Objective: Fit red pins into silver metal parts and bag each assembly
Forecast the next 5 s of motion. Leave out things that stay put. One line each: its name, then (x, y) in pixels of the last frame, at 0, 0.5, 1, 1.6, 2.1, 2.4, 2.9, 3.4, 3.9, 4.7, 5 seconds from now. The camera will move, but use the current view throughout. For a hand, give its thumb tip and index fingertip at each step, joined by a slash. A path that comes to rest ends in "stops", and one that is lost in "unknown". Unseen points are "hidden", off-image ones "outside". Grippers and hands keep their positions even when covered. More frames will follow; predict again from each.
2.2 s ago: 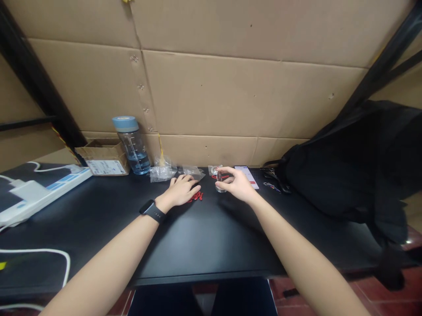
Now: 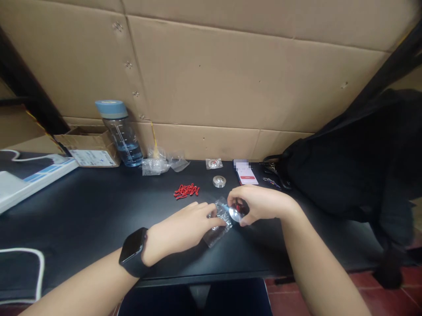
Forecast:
silver metal assembly with red pins: (236, 212) (236, 214) (231, 215) (223, 213) (216, 202) (218, 201) (216, 203) (219, 207) (219, 209) (215, 189) (209, 184)
small clear plastic bag: (218, 222) (219, 214) (219, 210) (218, 207) (219, 213) (219, 213) (217, 203) (219, 206) (219, 209) (214, 189) (209, 184)
left hand: (210, 226)/(227, 226) (221, 248)/(233, 230) (224, 253)/(234, 235) (221, 248)/(233, 229) (214, 240)/(228, 233) (198, 222)/(211, 218) (208, 210)/(207, 212) (209, 202)/(208, 195) (216, 219)/(214, 207) (203, 189)/(201, 178) (199, 185)/(196, 174)
right hand: (244, 224)/(233, 209) (243, 227)/(233, 211) (245, 226)/(228, 209) (230, 215)/(219, 203) (219, 200)/(209, 192) (230, 196)/(225, 197) (228, 208)/(228, 207) (226, 204)/(230, 205) (226, 216)/(220, 202) (222, 190)/(222, 177) (215, 183)/(218, 174)

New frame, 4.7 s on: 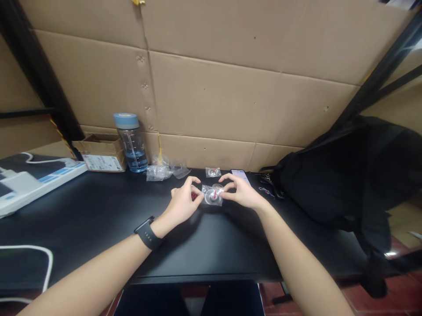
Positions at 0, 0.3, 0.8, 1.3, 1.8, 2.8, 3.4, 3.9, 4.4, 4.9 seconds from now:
silver metal assembly with red pins: (214, 195) (208, 190) (217, 170) (215, 173) (216, 172) (216, 172) (216, 172) (216, 172) hidden hidden
small clear plastic bag: (212, 195) (208, 190) (216, 170) stops
silver metal disc: (217, 188) (217, 188) (217, 188) (217, 188) (217, 188) (218, 190) (217, 190) (216, 187) (208, 181) (206, 183)
red pin: hidden hidden hidden hidden hidden (205, 204) (205, 193) (203, 189) (202, 183) (203, 183)
left hand: (203, 195)/(201, 184) (199, 191)/(197, 181) (189, 187)/(190, 179) (194, 203)/(196, 198) (198, 206)/(201, 208) (203, 204)/(200, 206) (202, 192)/(201, 194) (201, 191)/(200, 188) (204, 186)/(204, 183) (204, 185)/(205, 185)
right hand: (220, 197)/(220, 184) (214, 189)/(216, 181) (220, 168)/(224, 163) (222, 170)/(222, 165) (218, 194)/(215, 186) (218, 195)/(216, 186) (218, 195)/(216, 187) (217, 192)/(216, 183) (210, 192)/(213, 173) (209, 195)/(212, 175)

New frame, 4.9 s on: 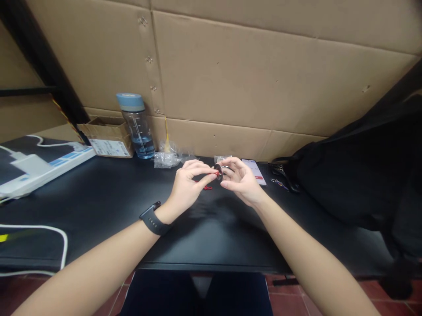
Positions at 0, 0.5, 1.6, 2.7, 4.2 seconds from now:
left hand: (216, 175)/(218, 174) (217, 177)/(218, 175) (216, 176)/(215, 177) (215, 176)/(217, 177) (221, 188)/(220, 176)
right hand: (222, 185)/(225, 164) (223, 186)/(225, 165) (220, 188)/(223, 168) (218, 187)/(222, 171) (221, 175)/(221, 180)

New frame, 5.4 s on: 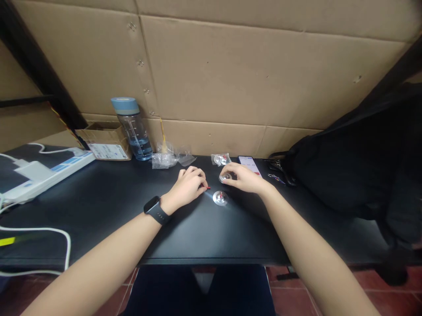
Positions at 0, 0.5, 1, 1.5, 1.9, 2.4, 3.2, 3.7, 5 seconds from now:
silver metal disc: (224, 178) (224, 178) (219, 169) (209, 170) (209, 170) (208, 170) (208, 171) hidden (205, 206)
red pin: (208, 187) (208, 177) (208, 174) (205, 170) (206, 170) (207, 170) (206, 171) (209, 180) (205, 201)
left hand: (208, 188)/(207, 190) (206, 178)/(207, 175) (206, 173)/(206, 174) (209, 172)/(209, 171) (207, 171)/(207, 171) (205, 171)/(206, 172) (202, 169)/(205, 169) (208, 183)/(209, 185) (208, 209)/(207, 208)
right hand: (224, 181)/(221, 179) (226, 182)/(222, 172) (221, 176)/(221, 165) (210, 181)/(214, 166) (209, 180)/(212, 169) (208, 179)/(212, 173) (211, 172)/(211, 176) (212, 178)/(211, 181) (223, 197)/(219, 198)

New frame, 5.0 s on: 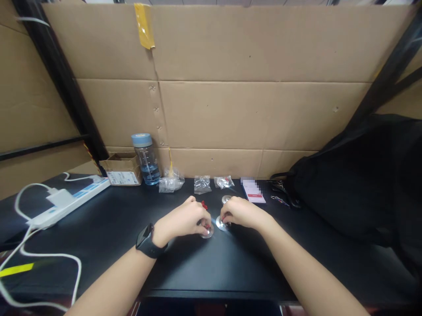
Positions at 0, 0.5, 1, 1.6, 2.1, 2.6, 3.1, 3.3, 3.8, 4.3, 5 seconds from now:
silver metal disc: (222, 223) (214, 202) (212, 197) (213, 198) (231, 184) (236, 187) (247, 222) (249, 237) (232, 228) (228, 215) (222, 216)
red pin: (224, 218) (219, 202) (218, 200) (218, 197) (234, 184) (240, 187) (249, 218) (251, 232) hidden hidden hidden
silver metal disc: (207, 231) (211, 202) (210, 197) (211, 198) (229, 184) (234, 187) (246, 224) (249, 239) (232, 230) (228, 217) (222, 217)
red pin: (207, 226) (207, 203) (207, 199) (208, 200) hidden hidden hidden hidden hidden hidden hidden
small clear plastic bag: (202, 184) (202, 184) (202, 184) (202, 184) (202, 184) (222, 198) (231, 227) (227, 220) (224, 217) (226, 219) (225, 225)
left hand: (210, 234)/(209, 233) (208, 201)/(208, 203) (209, 197)/(210, 199) (211, 198)/(209, 202) (200, 194)/(199, 193) (210, 202)/(212, 196) (228, 268)/(240, 247) (230, 261)/(239, 238) (229, 260)/(240, 241) (225, 257)/(236, 239) (216, 227)/(217, 222)
right hand: (226, 221)/(222, 222) (218, 201)/(217, 202) (215, 197)/(212, 188) (212, 210)/(209, 190) (227, 192)/(232, 184) (237, 194)/(239, 187) (255, 234)/(250, 222) (258, 249)/(252, 236) (241, 235)/(238, 228) (232, 222)/(229, 213) (234, 223)/(228, 215)

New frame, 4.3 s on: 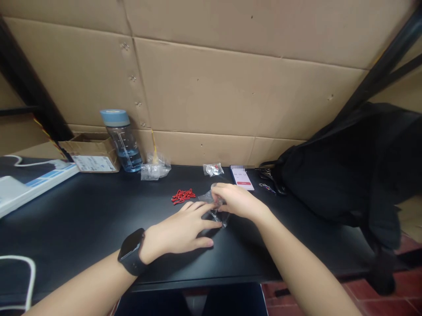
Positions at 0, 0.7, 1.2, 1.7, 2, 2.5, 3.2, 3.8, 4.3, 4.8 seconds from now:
silver metal disc: (217, 203) (211, 204) (210, 201) (211, 205) (209, 203) (200, 174) (201, 170) (197, 170) stops
silver metal disc: (217, 205) (211, 205) (210, 202) (211, 206) (209, 204) (200, 175) (201, 171) (197, 170) stops
small clear plastic bag: (215, 207) (213, 213) (210, 201) (211, 205) (209, 203) (200, 174) (200, 170) (196, 170) stops
silver metal disc: (217, 188) (217, 188) (217, 188) (217, 188) (217, 188) (217, 188) (217, 188) (215, 188) (215, 187) (211, 181)
red pin: hidden hidden hidden hidden hidden hidden hidden (191, 192) (188, 184) (194, 182)
left hand: (213, 244)/(224, 226) (204, 215)/(205, 209) (202, 201)/(196, 209) (206, 204)/(209, 206) (205, 208)/(207, 205) (193, 178)/(193, 180) (190, 174)/(188, 174) (191, 194)/(190, 194) (189, 181)/(190, 184) (195, 184)/(195, 182)
right hand: (220, 209)/(218, 201) (223, 210)/(216, 202) (220, 204)/(221, 206) (221, 207)/(211, 204) (217, 205)/(213, 204) (222, 184)/(222, 181) (217, 195)/(213, 183) (217, 192)/(213, 187) (217, 190)/(214, 187) (210, 188)/(211, 180)

